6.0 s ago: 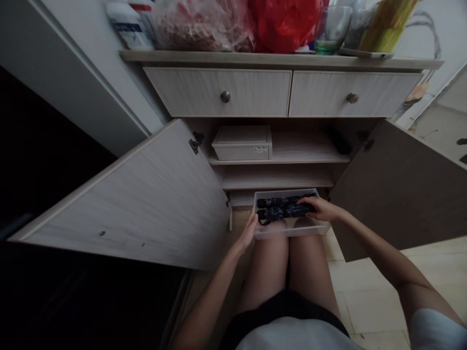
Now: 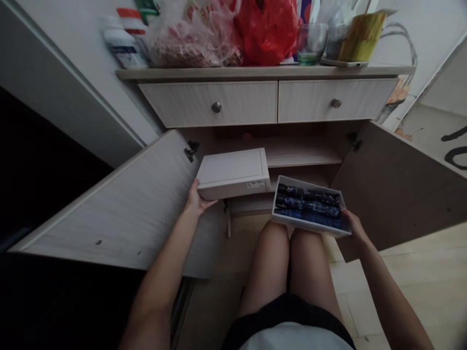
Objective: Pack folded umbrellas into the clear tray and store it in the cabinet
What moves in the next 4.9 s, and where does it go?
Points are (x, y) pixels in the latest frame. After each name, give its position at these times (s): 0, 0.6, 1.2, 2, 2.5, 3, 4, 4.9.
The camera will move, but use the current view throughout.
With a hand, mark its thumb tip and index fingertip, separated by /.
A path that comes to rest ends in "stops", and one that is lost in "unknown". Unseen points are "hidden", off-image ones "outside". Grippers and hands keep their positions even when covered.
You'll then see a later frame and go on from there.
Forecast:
clear plastic tray: (310, 207) (322, 197) (304, 198) hidden hidden hidden hidden hidden
white plastic drawer case: (233, 173) (242, 194) (258, 198) (271, 197) (279, 174) (277, 157) (275, 149) (274, 144)
black patterned folded umbrella: (309, 194) (319, 185) (311, 186) hidden hidden hidden hidden hidden
navy patterned folded umbrella: (309, 206) (319, 197) (311, 198) hidden hidden hidden hidden hidden
dark blue folded umbrella: (309, 218) (321, 209) (313, 210) hidden hidden hidden hidden hidden
left hand: (198, 179)/(205, 180) (199, 202)/(208, 200) (214, 206)/(224, 204) (230, 205)/(238, 204) (259, 192)/(254, 189) (260, 170)/(256, 170) (271, 167)/(264, 152) (271, 156)/(263, 141)
right hand: (339, 209)/(334, 208) (355, 198)/(351, 197) (332, 194)/(329, 193) (308, 209)/(301, 189) (304, 186)/(307, 168) (296, 161)/(298, 153) (286, 167)/(286, 151) (284, 153)/(284, 141)

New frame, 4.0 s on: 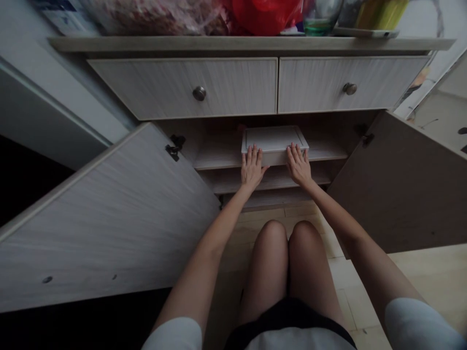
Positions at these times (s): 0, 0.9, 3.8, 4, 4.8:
light wood cabinet door: (117, 224) (117, 224) (159, 212) (185, 203) (223, 175)
light wood cabinet door: (403, 185) (403, 185) (387, 191) (376, 186) (329, 167)
left hand: (270, 165)/(261, 148) (270, 152)/(261, 135) (139, 270)/(122, 265) (180, 247)/(169, 240) (267, 169)/(265, 167)
right hand: (287, 165)/(287, 146) (284, 149)/(284, 135) (433, 231)/(422, 230) unknown

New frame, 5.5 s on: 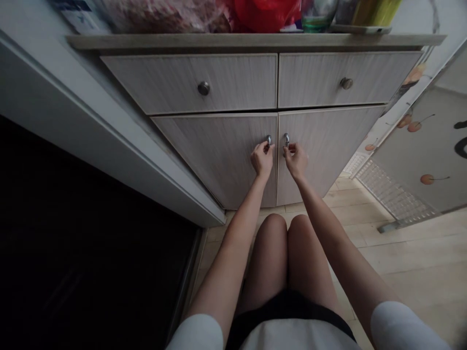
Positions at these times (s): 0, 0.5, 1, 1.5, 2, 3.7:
light wood cabinet door: (226, 158) (225, 156) (224, 158) (224, 158) (224, 158) (182, 198)
light wood cabinet door: (323, 153) (323, 150) (324, 152) (324, 152) (324, 152) (364, 180)
left hand: (272, 145)/(271, 144) (272, 141)/(271, 139) (273, 142)/(268, 138) (242, 154)/(246, 140) (253, 163)/(258, 152) (177, 239)/(171, 238)
right hand: (285, 146)/(286, 149) (282, 143)/(283, 144) (281, 143)/(287, 139) (305, 157)/(308, 132) (295, 168)/(296, 146) (389, 210)/(381, 210)

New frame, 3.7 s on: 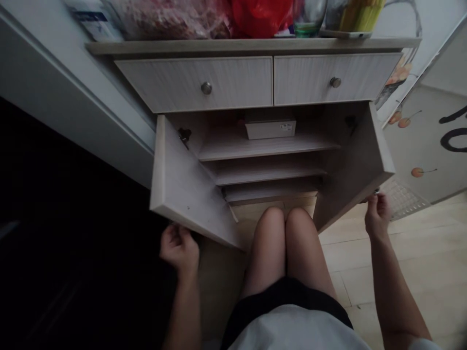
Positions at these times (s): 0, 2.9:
white plastic drawer case: (270, 126) (264, 139)
light wood cabinet door: (186, 190) (139, 198)
light wood cabinet door: (354, 170) (373, 161)
left hand: (183, 225)/(177, 225) (229, 146)/(237, 152)

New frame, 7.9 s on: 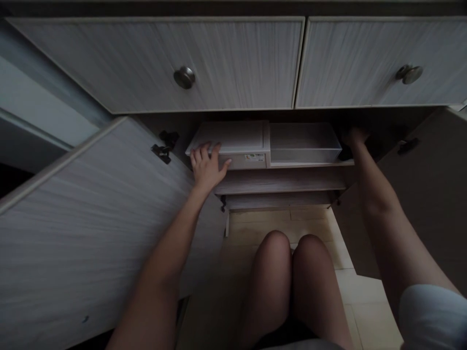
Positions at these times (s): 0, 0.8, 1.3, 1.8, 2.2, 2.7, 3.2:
light wood cabinet door: (95, 238) (95, 238) (95, 238) (142, 231) (211, 192) (229, 172) (227, 165)
light wood cabinet door: (420, 194) (420, 194) (420, 194) (404, 196) (362, 166) (341, 162) (340, 159)
right hand: (342, 126)/(347, 124) (335, 156)/(331, 141) unknown

